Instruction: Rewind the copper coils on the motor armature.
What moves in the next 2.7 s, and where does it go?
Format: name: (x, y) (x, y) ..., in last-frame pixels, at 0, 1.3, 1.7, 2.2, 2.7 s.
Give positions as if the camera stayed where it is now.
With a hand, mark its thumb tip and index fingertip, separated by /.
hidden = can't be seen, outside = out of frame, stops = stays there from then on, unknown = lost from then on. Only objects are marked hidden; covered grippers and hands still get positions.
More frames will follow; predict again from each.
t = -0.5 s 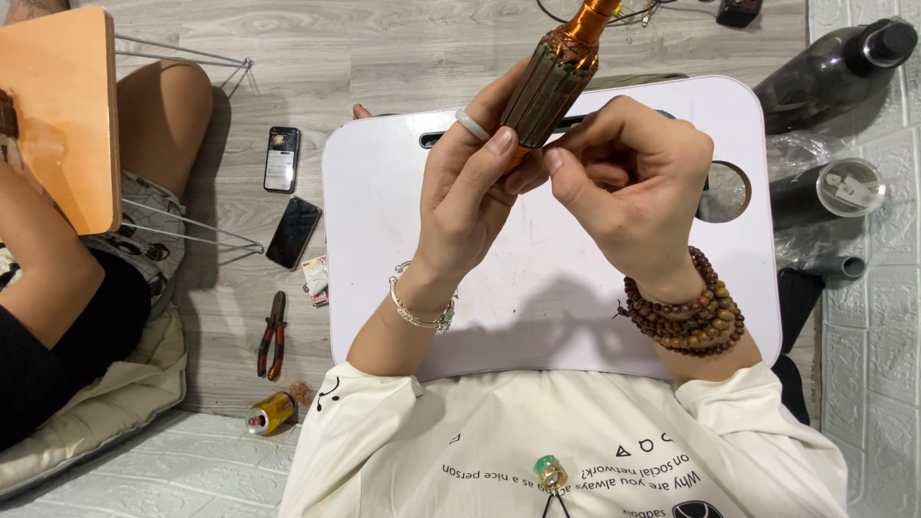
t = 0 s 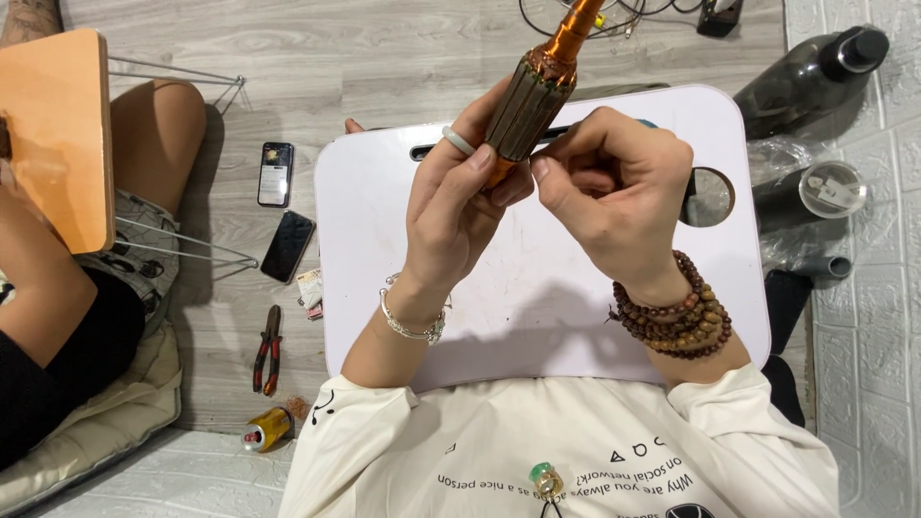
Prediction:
left hand: (489, 154)/(518, 84) (483, 144)/(514, 78) (495, 155)/(517, 80) (495, 150)/(518, 81) (508, 161)/(516, 81)

